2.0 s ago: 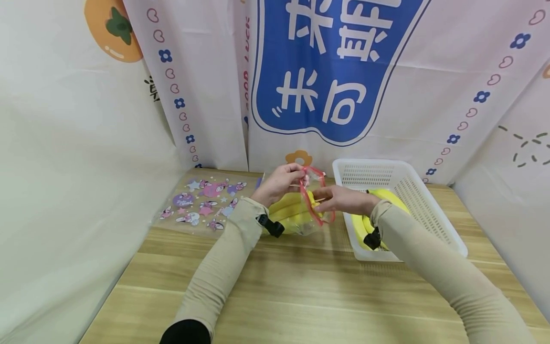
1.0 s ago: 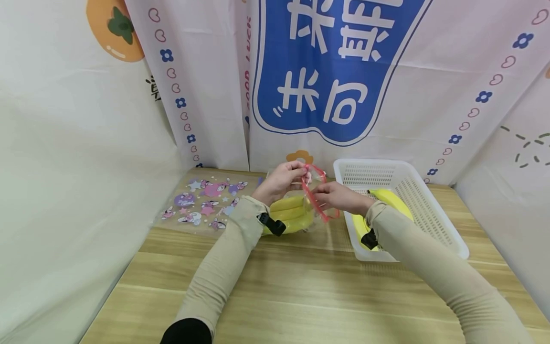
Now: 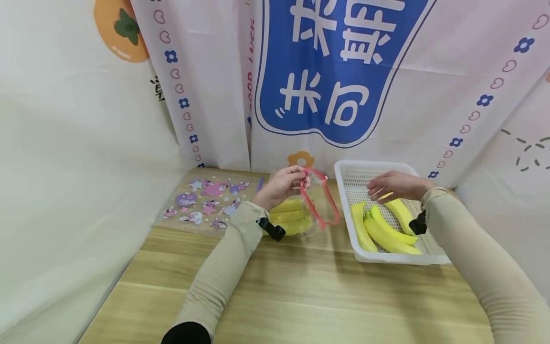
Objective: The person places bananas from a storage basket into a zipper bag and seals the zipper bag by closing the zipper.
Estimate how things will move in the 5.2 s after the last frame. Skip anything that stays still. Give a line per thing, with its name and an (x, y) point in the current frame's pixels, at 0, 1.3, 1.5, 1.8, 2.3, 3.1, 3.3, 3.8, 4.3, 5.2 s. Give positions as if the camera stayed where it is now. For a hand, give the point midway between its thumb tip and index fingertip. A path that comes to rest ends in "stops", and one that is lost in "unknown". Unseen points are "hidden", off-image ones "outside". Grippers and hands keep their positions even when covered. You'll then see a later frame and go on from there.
yellow banana: (400, 212) (400, 212) (400, 212) (400, 212) (388, 203) (382, 205) (382, 205) (382, 204) (379, 203) (377, 192)
right hand: (360, 187) (389, 190) (388, 192) (387, 194) (385, 193) (382, 197) (382, 197) (379, 198) (374, 207) (370, 194)

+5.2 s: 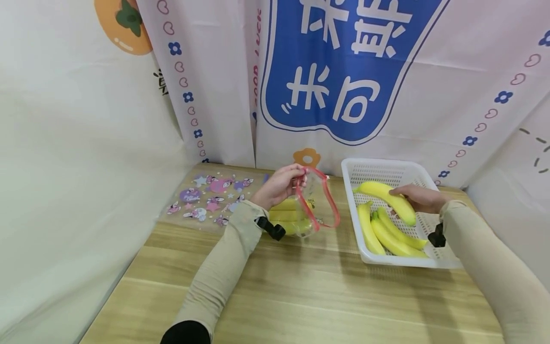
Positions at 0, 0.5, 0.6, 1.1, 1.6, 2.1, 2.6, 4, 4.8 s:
yellow banana: (391, 196) (389, 189) (386, 191) (370, 196) (371, 192) (355, 195) (343, 196) (319, 202) (310, 199)
right hand: (379, 194) (380, 192) (377, 193) (362, 196) (362, 193) (348, 198) (335, 199) (320, 205) (320, 205)

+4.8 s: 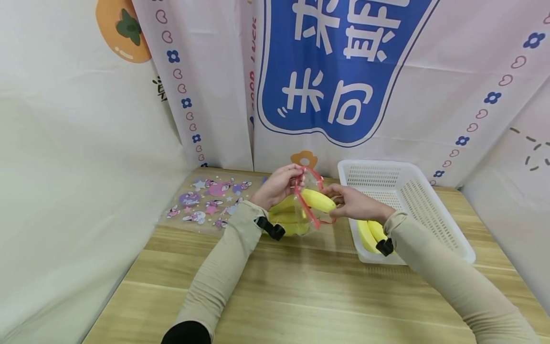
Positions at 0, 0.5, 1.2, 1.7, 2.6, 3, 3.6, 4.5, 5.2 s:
clear bag with red zipper: (299, 208) (299, 208) (301, 207) (300, 208) (295, 208) (292, 204) (292, 197) (302, 187) (308, 200)
yellow banana: (306, 199) (300, 200) (296, 202) (290, 205) hidden hidden hidden hidden hidden
left hand: (297, 171) (297, 171) (298, 171) (300, 171) (302, 170) (302, 168) (293, 156) (283, 139) (280, 156)
right hand: (316, 205) (311, 205) (308, 205) (302, 206) (311, 213) (305, 224) (303, 219) (332, 181) (334, 170)

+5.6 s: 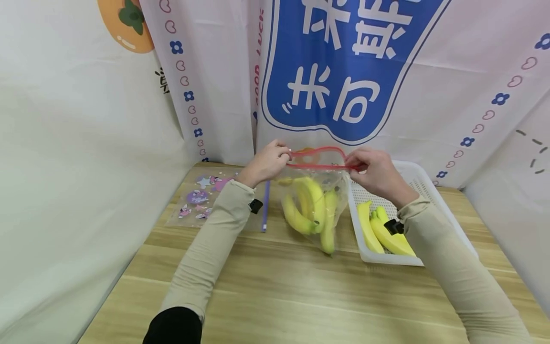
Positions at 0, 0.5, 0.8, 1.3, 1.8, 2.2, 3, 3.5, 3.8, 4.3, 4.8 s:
left hand: (282, 157) (271, 166) (273, 167) (270, 161) (265, 166) (273, 168) (281, 163) (278, 167) (280, 167) (277, 165) (273, 163)
right hand: (340, 169) (349, 164) (352, 162) (358, 159) (360, 157) (361, 155) (290, 165) (281, 171) (284, 173) (291, 174) (297, 173)

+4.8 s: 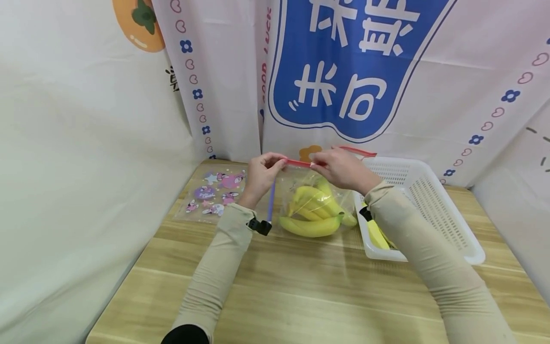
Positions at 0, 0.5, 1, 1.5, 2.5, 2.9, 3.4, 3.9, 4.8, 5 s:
clear bag with red zipper: (317, 197) (317, 197) (318, 197) (319, 196) (319, 197) (318, 197) (319, 197) (319, 197) (316, 175) (316, 167)
left hand: (280, 159) (276, 159) (274, 158) (274, 157) (273, 157) (273, 157) (272, 156) (269, 157) (270, 137) (272, 130)
right hand: (304, 169) (312, 169) (322, 167) (329, 167) (345, 169) (351, 169) (359, 170) (369, 170) (362, 146) (362, 139)

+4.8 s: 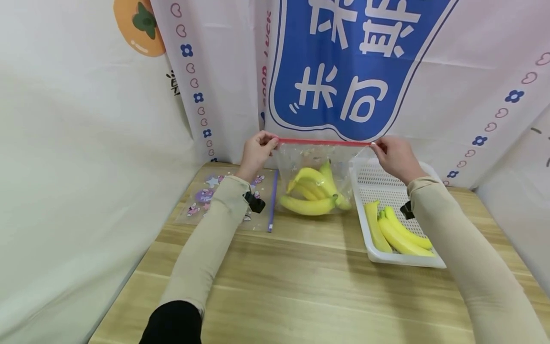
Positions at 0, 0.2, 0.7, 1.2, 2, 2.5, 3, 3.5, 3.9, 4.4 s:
clear bag with red zipper: (317, 178) (318, 169) (321, 165) stops
left hand: (271, 139) (273, 133) (276, 126) (279, 124) (267, 177) (260, 195) (259, 197) (261, 198) (265, 197) (268, 197)
right hand: (364, 148) (364, 141) (364, 136) (364, 137) (319, 174) (285, 219) (274, 227) (265, 222) stops

